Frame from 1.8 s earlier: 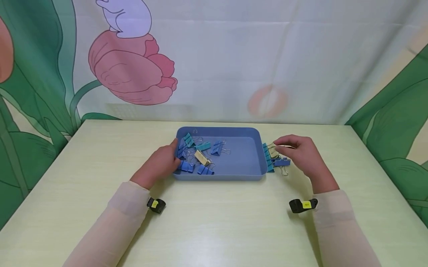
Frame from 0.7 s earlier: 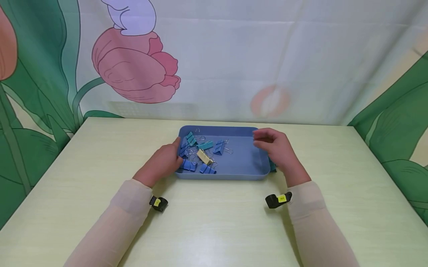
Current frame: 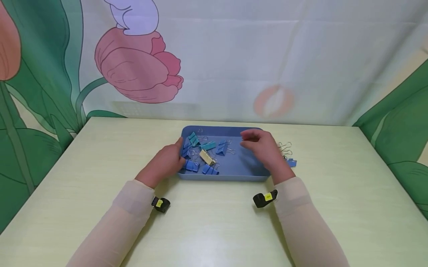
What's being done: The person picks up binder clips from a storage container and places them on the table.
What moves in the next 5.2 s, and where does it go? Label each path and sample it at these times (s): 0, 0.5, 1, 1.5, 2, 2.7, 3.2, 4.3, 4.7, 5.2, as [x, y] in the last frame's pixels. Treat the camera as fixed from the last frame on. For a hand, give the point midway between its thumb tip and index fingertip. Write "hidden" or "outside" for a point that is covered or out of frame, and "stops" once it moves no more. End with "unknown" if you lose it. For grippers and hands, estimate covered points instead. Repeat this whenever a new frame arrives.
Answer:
blue binder clip: [223, 148] [223, 148] [223, 148] [222, 150] [227, 153] [232, 152] [240, 150] [264, 141] [270, 140] [280, 142]
right hand: [233, 138] [226, 138] [223, 139] [223, 141] [225, 142] [232, 141] [239, 139] [263, 133] [269, 133] [278, 134]

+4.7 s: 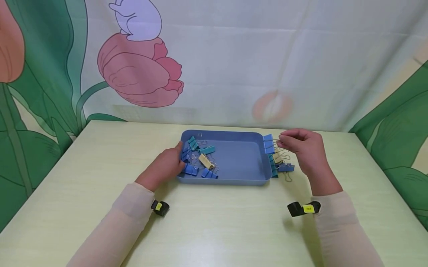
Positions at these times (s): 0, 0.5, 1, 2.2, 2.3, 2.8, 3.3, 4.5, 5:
blue binder clip: [269, 144] [278, 145] [283, 149] [299, 154] [299, 154] [293, 154] [288, 156] stops
right hand: [268, 136] [276, 137] [281, 139] [296, 144] [295, 144] [290, 143] [284, 144] [283, 145] [287, 143]

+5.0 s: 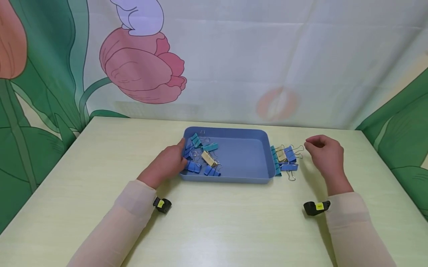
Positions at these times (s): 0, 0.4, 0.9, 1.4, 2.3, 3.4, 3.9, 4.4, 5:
right hand: [291, 140] [283, 135] [273, 136] [255, 138] [235, 143] [211, 155] [209, 159] [209, 160] [214, 159]

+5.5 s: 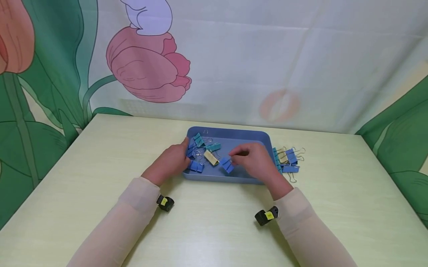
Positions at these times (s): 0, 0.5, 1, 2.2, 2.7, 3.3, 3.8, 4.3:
blue binder clip: [227, 165] [238, 157] [252, 157] [280, 162] [287, 168] [293, 175] stops
right hand: [223, 154] [235, 150] [249, 149] [276, 153] [282, 157] [287, 163] stops

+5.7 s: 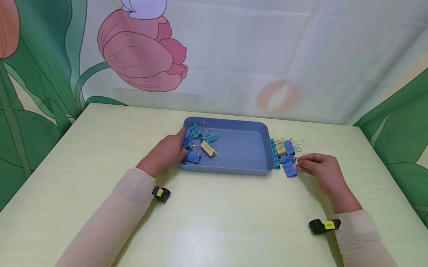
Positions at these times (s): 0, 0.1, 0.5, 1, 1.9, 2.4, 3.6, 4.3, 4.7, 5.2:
right hand: [286, 157] [285, 157] [292, 152] [290, 147] [277, 137] [266, 134] [241, 134] [221, 133] [210, 135] [204, 137]

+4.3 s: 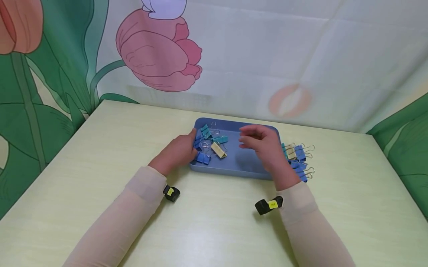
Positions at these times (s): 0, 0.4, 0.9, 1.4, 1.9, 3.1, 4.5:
yellow binder clip: [219, 150] [219, 150] [219, 150] [217, 151] [221, 154] [235, 156] [257, 144]
right hand: [233, 134] [221, 136] [215, 138] [209, 141] [215, 142] [231, 145] [256, 137]

